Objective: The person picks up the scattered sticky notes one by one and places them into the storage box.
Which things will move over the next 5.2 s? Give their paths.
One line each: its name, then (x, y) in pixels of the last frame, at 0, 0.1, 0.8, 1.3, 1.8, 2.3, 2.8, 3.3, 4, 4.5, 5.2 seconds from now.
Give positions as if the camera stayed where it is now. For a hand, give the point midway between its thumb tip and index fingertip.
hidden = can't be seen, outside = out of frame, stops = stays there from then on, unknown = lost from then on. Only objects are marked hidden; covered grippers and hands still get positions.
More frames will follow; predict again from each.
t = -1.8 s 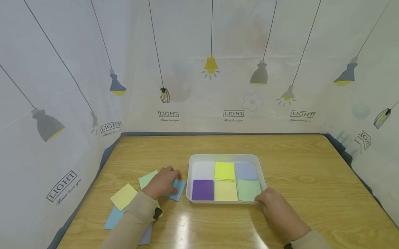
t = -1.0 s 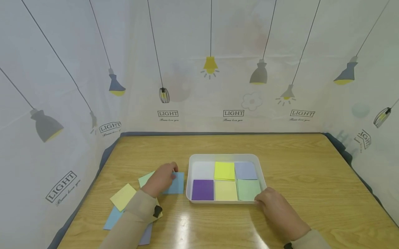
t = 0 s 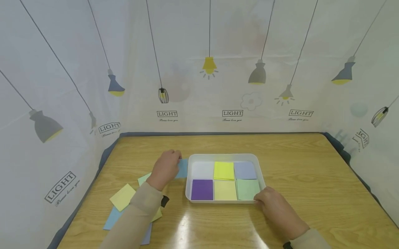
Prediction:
blue sticky note pad: (180, 169) (181, 168) (196, 165) (203, 167) (205, 170) (205, 169) (207, 170) (206, 170) (206, 172) stops
left hand: (181, 159) (182, 158) (195, 156) (202, 158) (205, 160) (205, 159) (207, 159) (207, 161) (207, 160) (204, 159) (181, 164)

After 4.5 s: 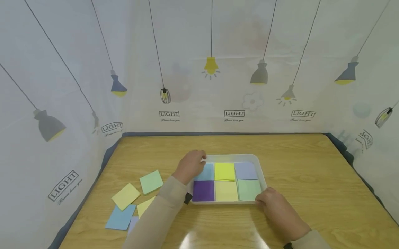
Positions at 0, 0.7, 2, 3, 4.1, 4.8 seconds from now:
green sticky note pad: (152, 182) (152, 182) (153, 182) (153, 181) (164, 169) (178, 168)
left hand: (206, 159) (183, 164) (158, 173) (157, 169) (168, 159) (181, 157)

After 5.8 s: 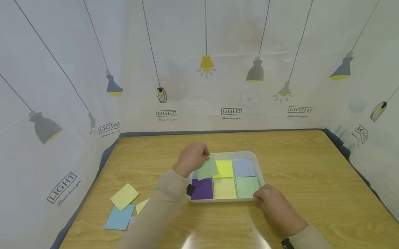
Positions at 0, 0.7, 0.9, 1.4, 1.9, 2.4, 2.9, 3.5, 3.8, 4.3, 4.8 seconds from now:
green sticky note pad: (207, 167) (225, 174) (232, 174) (241, 180) (247, 183) stops
left hand: (209, 156) (230, 161) (235, 162) (243, 167) (248, 170) (248, 170) (249, 171) (249, 172) (249, 171) (245, 170) (238, 169)

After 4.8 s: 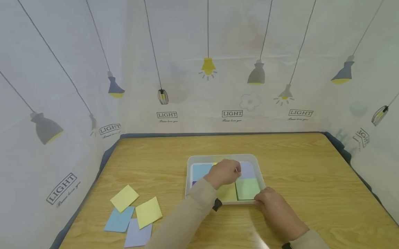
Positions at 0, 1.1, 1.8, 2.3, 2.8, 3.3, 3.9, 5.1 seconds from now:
pale yellow sticky note pad: (149, 212) (149, 212) (149, 212) (149, 212) (149, 212) (149, 212) (148, 211) (163, 190)
left hand: (239, 171) (219, 174) (198, 179) (182, 186) (167, 192) (158, 197) (156, 197) (168, 177)

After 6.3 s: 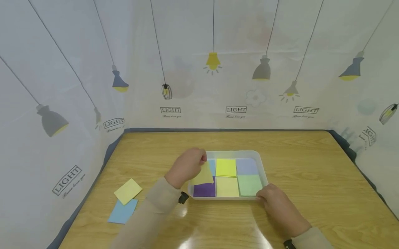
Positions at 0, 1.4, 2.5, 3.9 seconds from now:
pale yellow sticky note pad: (201, 174) (223, 185) (227, 185) (227, 187)
left hand: (204, 161) (226, 173) (231, 174) (221, 170)

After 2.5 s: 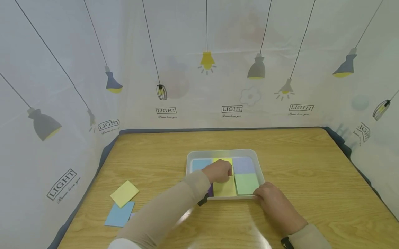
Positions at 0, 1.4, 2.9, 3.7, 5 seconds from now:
left hand: (227, 174) (217, 169) (177, 171) (139, 180) (127, 180)

